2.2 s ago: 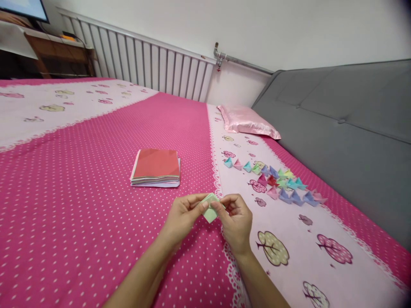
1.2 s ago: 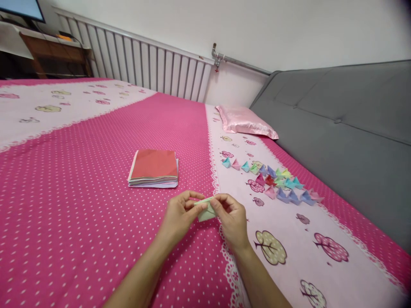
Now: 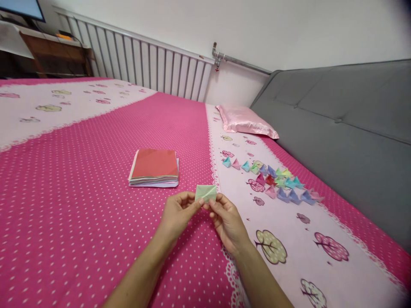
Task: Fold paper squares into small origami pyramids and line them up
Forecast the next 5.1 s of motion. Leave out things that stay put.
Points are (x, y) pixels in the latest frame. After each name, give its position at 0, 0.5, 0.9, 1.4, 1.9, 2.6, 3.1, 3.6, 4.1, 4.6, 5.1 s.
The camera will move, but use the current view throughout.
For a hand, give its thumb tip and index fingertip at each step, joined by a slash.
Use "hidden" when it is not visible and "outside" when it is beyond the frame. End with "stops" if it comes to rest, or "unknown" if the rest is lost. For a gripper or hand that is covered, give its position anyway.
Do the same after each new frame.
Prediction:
light green origami paper: (206, 193) (206, 198) (207, 200) (206, 200) (207, 198) (208, 196) (207, 198) (206, 199) (206, 201) stops
left hand: (209, 201)/(205, 201) (205, 205)/(204, 207) (206, 206)/(204, 209) (207, 201)/(206, 198) (208, 204)/(208, 198) (206, 197)/(206, 190) (205, 197)/(206, 191) (208, 201)/(205, 192) (205, 200)/(206, 202) (203, 198)/(203, 200) (201, 197)/(202, 201)
right hand: (211, 200)/(212, 198) (211, 202)/(209, 199) (209, 203)/(207, 202) (211, 202)/(209, 198) (212, 203)/(212, 198) (213, 200)/(213, 203) (214, 200)/(214, 205) (211, 203)/(219, 200) (205, 206)/(206, 204) (211, 202)/(207, 201) (208, 204)/(207, 193)

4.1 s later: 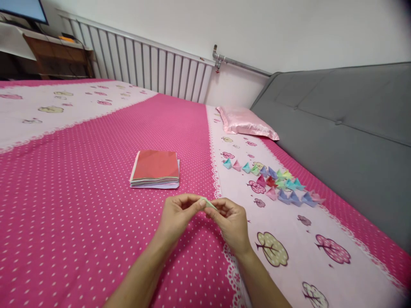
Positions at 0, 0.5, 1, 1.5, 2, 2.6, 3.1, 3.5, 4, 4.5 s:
light green origami paper: (207, 203) (204, 205) (205, 204) (210, 208) (215, 206) (206, 204) (201, 201) (202, 211) (206, 208) (211, 212)
left hand: (207, 202)/(207, 204) (205, 200)/(204, 202) (202, 199)/(204, 202) (208, 202)/(210, 204) (218, 223)/(223, 194) (210, 203)/(217, 197) (213, 207)/(215, 197) (210, 212)/(211, 207) (208, 206)/(204, 209) (199, 207)/(194, 191)
right hand: (206, 208)/(208, 205) (212, 204)/(208, 203) (209, 206)/(208, 195) (208, 207)/(207, 197) (215, 205)/(215, 195) (217, 207)/(209, 201) (216, 212)/(206, 199) (209, 208)/(206, 200) (211, 204)/(209, 200) (218, 211)/(215, 212)

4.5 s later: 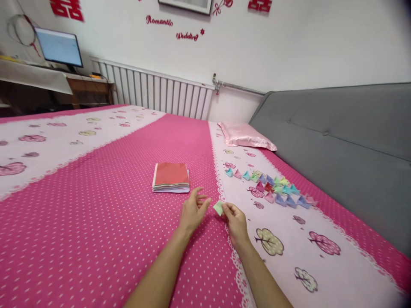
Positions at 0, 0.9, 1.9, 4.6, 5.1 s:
light green origami paper: (218, 208) (227, 288) (226, 273) hidden (235, 276)
left hand: (209, 201)/(205, 192) outside/(65, 292) outside/(65, 290) unknown
right hand: (223, 206)/(221, 208) (228, 287)/(228, 282) (229, 268)/(224, 264) unknown

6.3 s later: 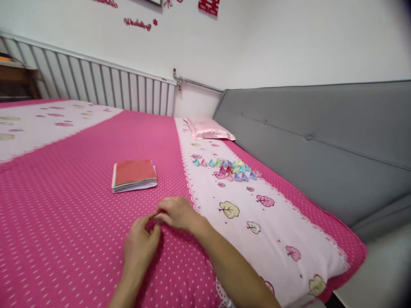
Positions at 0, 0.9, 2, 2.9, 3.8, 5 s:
light green origami paper: (184, 240) (160, 223) (160, 221) (162, 228) hidden (163, 227)
left hand: (157, 222)/(156, 214) (169, 222)/(166, 233) (162, 222)/(157, 216) (162, 225)/(162, 222) (162, 225)/(163, 223) (158, 226)/(160, 224)
right hand: (158, 216)/(159, 215) (164, 223)/(164, 220) (164, 220)/(165, 221) (167, 224)/(162, 224) (166, 221)/(163, 224) (169, 220)/(166, 222)

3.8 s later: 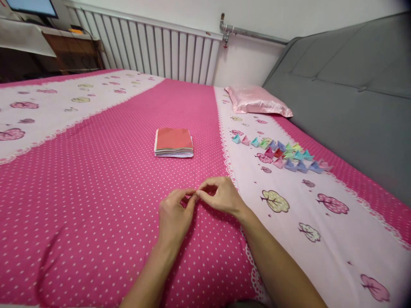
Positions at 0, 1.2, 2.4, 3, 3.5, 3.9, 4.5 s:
left hand: (196, 195)/(197, 192) (192, 195)/(193, 193) (191, 203)/(195, 197) (192, 201)/(194, 194) (193, 196)/(193, 196) (196, 198)/(198, 198) (191, 195)/(193, 188)
right hand: (200, 192)/(197, 194) (202, 191)/(200, 192) (203, 196)/(197, 196) (201, 200)/(193, 201) (203, 192)/(196, 190) (201, 195)/(198, 195) (200, 195)/(192, 192)

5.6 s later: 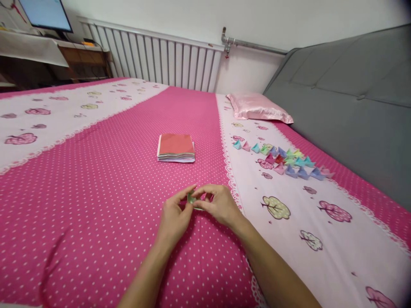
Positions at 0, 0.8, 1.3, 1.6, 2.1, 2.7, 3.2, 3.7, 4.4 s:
light green origami paper: (191, 198) (191, 197) (191, 198) (190, 199) (190, 199) (196, 189) (233, 156) (257, 155) (260, 153)
left hand: (194, 200)/(195, 186) (193, 198)/(191, 184) (188, 198)/(190, 186) (180, 197)/(181, 184) (173, 192)/(171, 182) (182, 192)/(176, 184) (199, 200)/(184, 186) stops
right hand: (194, 203)/(192, 197) (193, 202)/(192, 195) (204, 191)/(199, 190) (204, 197)/(198, 195) (195, 209)/(193, 204) (201, 193)/(199, 192) (239, 161)/(237, 161) (263, 155)/(262, 154) (265, 153)/(268, 152)

